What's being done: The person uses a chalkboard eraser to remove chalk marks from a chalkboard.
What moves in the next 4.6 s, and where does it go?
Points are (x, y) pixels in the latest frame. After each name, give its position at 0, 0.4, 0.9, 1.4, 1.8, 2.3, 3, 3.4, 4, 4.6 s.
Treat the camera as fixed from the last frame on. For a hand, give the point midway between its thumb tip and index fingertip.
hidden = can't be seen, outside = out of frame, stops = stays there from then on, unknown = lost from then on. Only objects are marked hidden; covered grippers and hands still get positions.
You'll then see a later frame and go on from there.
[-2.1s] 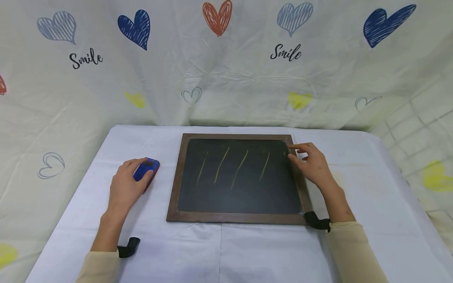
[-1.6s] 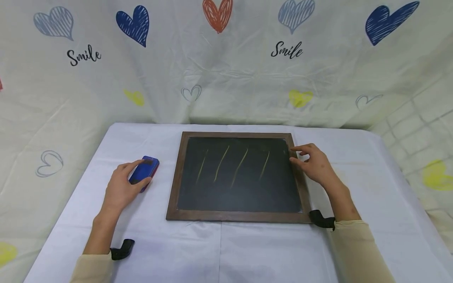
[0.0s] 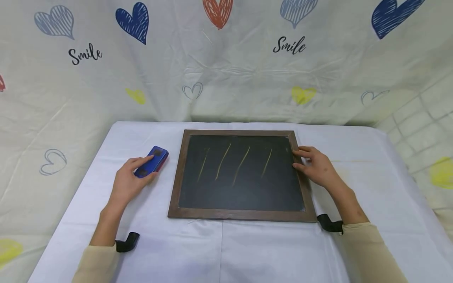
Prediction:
blue chalkboard eraser: (151, 162) (163, 156) (181, 149) (191, 146) (194, 146) (198, 144) (201, 145) (201, 152) (200, 164) (198, 181)
left hand: (158, 166) (169, 159) (188, 151) (199, 148) (202, 148) (207, 146) (209, 148) (208, 156) (207, 170) (204, 187)

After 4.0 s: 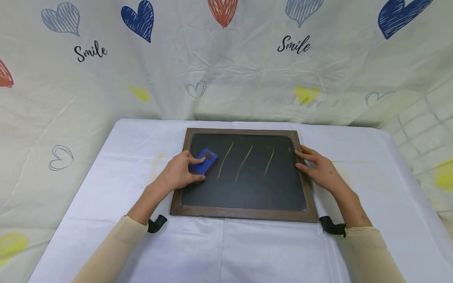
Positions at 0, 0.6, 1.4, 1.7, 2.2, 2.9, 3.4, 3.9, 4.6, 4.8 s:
blue chalkboard eraser: (203, 163) (201, 179) (200, 180) (200, 177) (203, 166) (204, 154) (206, 147) (206, 144) (207, 143) (211, 142)
left hand: (210, 168) (206, 185) (206, 185) (207, 182) (208, 170) (210, 157) (212, 150) (212, 146) (212, 146) (216, 144)

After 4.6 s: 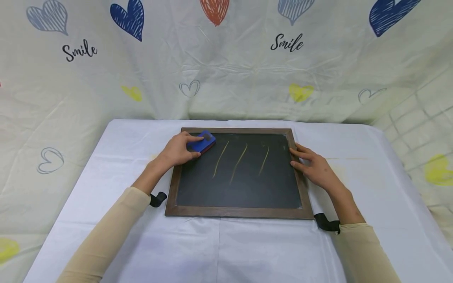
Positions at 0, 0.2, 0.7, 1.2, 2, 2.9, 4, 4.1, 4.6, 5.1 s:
blue chalkboard eraser: (202, 143) (205, 141) (216, 139) (220, 139) (221, 141) (218, 149) (212, 164) (211, 166) (207, 176) (206, 181)
left hand: (207, 145) (210, 144) (221, 140) (226, 141) (225, 144) (222, 151) (217, 169) (216, 171) (213, 182) (212, 186)

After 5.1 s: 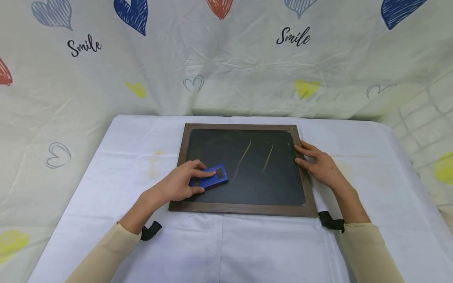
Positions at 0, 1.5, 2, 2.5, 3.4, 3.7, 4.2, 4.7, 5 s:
blue chalkboard eraser: (210, 178) (215, 150) (217, 143) (218, 138) (218, 137) (220, 139) (231, 138) (238, 137) (241, 138)
left hand: (215, 183) (220, 153) (222, 145) (223, 140) (223, 140) (224, 140) (235, 140) (242, 140) (245, 140)

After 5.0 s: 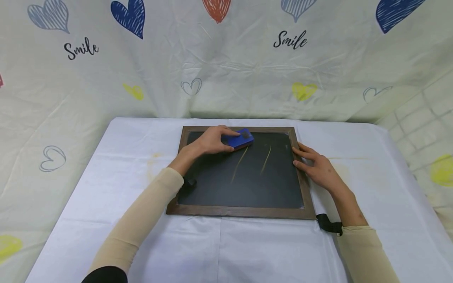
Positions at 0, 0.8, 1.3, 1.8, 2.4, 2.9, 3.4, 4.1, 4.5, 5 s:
blue chalkboard eraser: (239, 140) (240, 142) (240, 147) (237, 154) (233, 166) (229, 176) (226, 184) (225, 188) (227, 183) (232, 168)
left hand: (243, 142) (245, 144) (243, 150) (241, 157) (237, 170) (235, 179) (231, 187) (231, 192) (233, 186) (237, 170)

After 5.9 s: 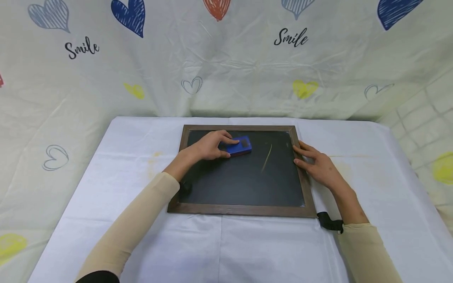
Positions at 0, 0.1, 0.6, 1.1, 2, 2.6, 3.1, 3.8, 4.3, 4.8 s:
blue chalkboard eraser: (236, 147) (236, 146) (237, 140) (237, 137) (238, 137) (252, 137) (260, 139) (264, 138) (264, 142) (263, 152)
left hand: (241, 149) (241, 147) (242, 142) (241, 139) (242, 139) (257, 140) (265, 142) (269, 141) (269, 145) (268, 156)

